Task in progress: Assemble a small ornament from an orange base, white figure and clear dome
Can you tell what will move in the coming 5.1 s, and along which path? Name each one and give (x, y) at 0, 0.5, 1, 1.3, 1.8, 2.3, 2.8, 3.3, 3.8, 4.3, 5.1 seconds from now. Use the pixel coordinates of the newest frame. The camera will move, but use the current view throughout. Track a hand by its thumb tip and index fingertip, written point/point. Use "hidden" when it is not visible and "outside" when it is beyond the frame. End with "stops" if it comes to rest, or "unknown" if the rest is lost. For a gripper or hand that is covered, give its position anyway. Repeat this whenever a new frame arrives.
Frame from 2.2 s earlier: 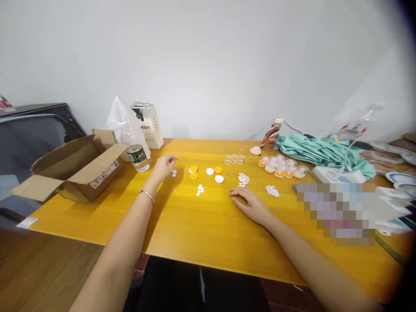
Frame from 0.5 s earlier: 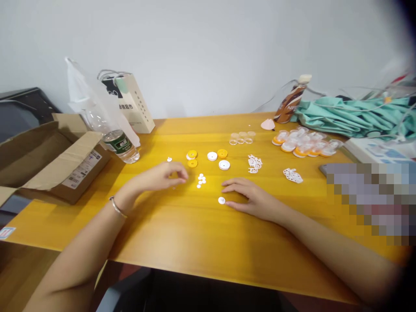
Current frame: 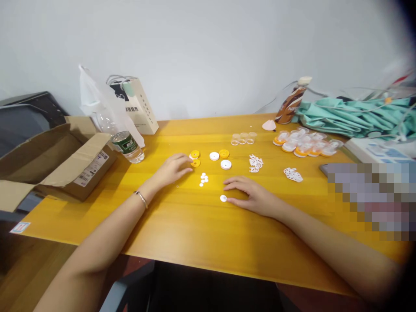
orange round base: (196, 163) (224, 192) (225, 198) (225, 195) (227, 192) (228, 192) (227, 191) (227, 191) stops
tiny white piece: hidden hidden hidden hidden hidden hidden hidden (176, 176) (222, 189) stops
left hand: (192, 169)/(194, 163) (211, 193)/(219, 195) (217, 197)/(221, 200) (206, 184)/(213, 186) (171, 181)/(172, 179) (173, 184)/(173, 182) (174, 183)/(175, 183) (176, 178)/(176, 177) (221, 190)/(221, 190) (222, 189)/(224, 191) (223, 192)/(226, 189)
right hand: (229, 199)/(223, 192) (236, 191)/(227, 188) (229, 203)/(221, 191) (228, 200)/(222, 191) (230, 196)/(223, 188) (231, 195)/(223, 188) (231, 195)/(223, 189) (230, 196)/(223, 189) (224, 196)/(218, 188) stops

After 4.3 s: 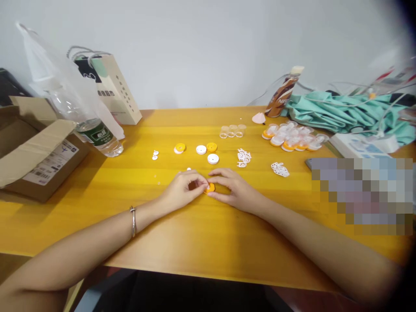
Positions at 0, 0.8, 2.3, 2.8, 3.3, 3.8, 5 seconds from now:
left hand: (207, 185)/(209, 187) (208, 189)/(211, 185) (209, 188)/(210, 187) (201, 194)/(207, 192) (200, 189)/(211, 186) (198, 191)/(209, 188) (186, 185)/(184, 174)

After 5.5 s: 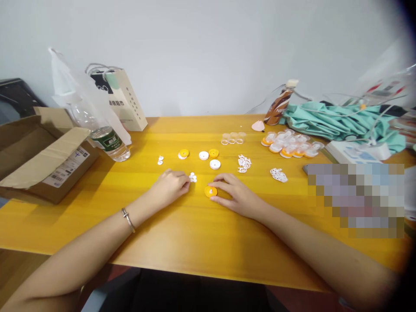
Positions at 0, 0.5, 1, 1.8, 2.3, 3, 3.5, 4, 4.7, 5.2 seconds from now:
orange round base: (211, 192) (212, 193) (211, 190) (211, 184) (211, 184) (211, 181) (211, 181) (210, 183) stops
small white gear: (189, 184) (208, 192) (208, 190) (209, 184) stops
small white gear: hidden hidden hidden (192, 179) (192, 179) (202, 183) (210, 186) (217, 175) (213, 182) (213, 185)
left hand: (188, 183)/(189, 185) (204, 195)/(206, 193) (198, 193)/(207, 193) (188, 175)/(194, 171) (194, 183)/(191, 178) (195, 189)/(204, 185) (206, 194)/(209, 194) (212, 191)/(212, 180) stops
right hand: (214, 198)/(209, 188) (213, 198)/(208, 189) (213, 195)/(207, 185) (215, 191)/(207, 181) (218, 192)/(209, 181) (222, 191)/(216, 183) (218, 193)/(211, 189) (222, 178)/(217, 178) (220, 187)/(212, 186) (220, 188)/(212, 188)

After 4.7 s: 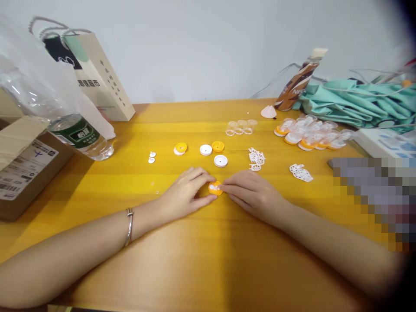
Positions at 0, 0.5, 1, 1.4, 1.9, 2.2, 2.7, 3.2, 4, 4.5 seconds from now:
orange round base: (216, 188) (216, 191) (215, 192) (216, 191) (217, 192) (219, 193) (219, 188) (225, 192) (234, 196) (233, 197)
white round cover: (220, 160) (220, 160) (220, 160) (220, 160) (220, 160) (220, 160) (220, 160) (217, 168) (210, 185) (213, 189)
small white gear: (212, 187) (211, 190) (211, 191) (211, 190) (212, 190) (213, 190) (216, 190) (219, 190) (226, 193) (226, 193)
small white gear: (220, 186) (220, 190) (219, 191) (220, 191) (220, 192) (221, 193) (222, 189) (229, 190) (236, 197) (235, 197)
left hand: (216, 196)/(218, 183) (217, 199)/(218, 185) (217, 200)/(217, 186) (217, 200)/(216, 187) (216, 193)/(220, 189) (216, 194)/(218, 191) (212, 190)/(215, 184) (225, 172)/(236, 161) (205, 182)/(214, 173) (213, 196)/(218, 177)
right hand: (229, 192)/(219, 190) (230, 193)/(219, 193) (230, 197)/(220, 196) (228, 201)/(218, 193) (224, 201)/(217, 184) (220, 200)/(219, 179) (219, 199)/(216, 183) (227, 202)/(223, 182) (230, 206)/(230, 189) (229, 206)/(231, 192)

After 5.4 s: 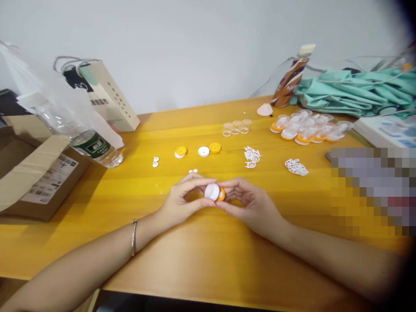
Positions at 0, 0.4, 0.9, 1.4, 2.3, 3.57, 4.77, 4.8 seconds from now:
white round cover: (212, 192) (211, 194) (212, 196) (211, 196) (209, 199) (205, 201) stops
white perforated disc: hidden hidden hidden hidden hidden (279, 152) (204, 175) (204, 175)
left hand: (214, 202)/(218, 181) (216, 206)/(217, 185) (216, 208)/(220, 186) (213, 205)/(220, 184) (209, 197)/(213, 199) (204, 190)/(209, 190) (199, 182)/(199, 176) (199, 182)/(199, 176)
right hand: (217, 204)/(218, 190) (217, 204)/(221, 193) (217, 204)/(220, 190) (217, 196)/(217, 188) (215, 197)/(219, 186) (271, 147)/(276, 153) (257, 164)/(256, 156) (260, 165)/(257, 157)

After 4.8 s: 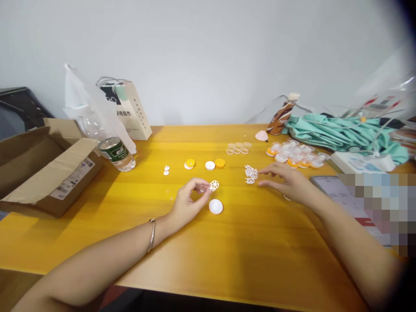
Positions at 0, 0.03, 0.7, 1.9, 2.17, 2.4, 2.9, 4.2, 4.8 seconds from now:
white perforated disc: (214, 185) (214, 186) (218, 189) (221, 200) (221, 202) (222, 202) (224, 203) (221, 199) (222, 198)
white cut-out figure piece: (250, 180) (250, 180) (235, 188) (226, 200) (227, 201) (228, 201) (229, 203) (227, 198) (226, 198)
white cut-out figure piece: hidden hidden (258, 176) (258, 176) (258, 176) (258, 176) (258, 176) (257, 174) (232, 189)
left hand: (210, 191)/(209, 186) (210, 191)/(210, 186) (214, 195)/(214, 190) (220, 204)/(220, 195) (220, 206)/(221, 199) (220, 207)/(221, 201) (220, 206)/(223, 203) (218, 202)/(218, 200) (218, 201)/(219, 199)
right hand: (257, 181)/(255, 174) (259, 182)/(256, 175) (237, 189)/(240, 189) (226, 204)/(221, 197) (227, 204)/(224, 195) (227, 205)/(226, 199) (227, 198)/(226, 204) (252, 177)/(255, 178) (232, 194)/(229, 187)

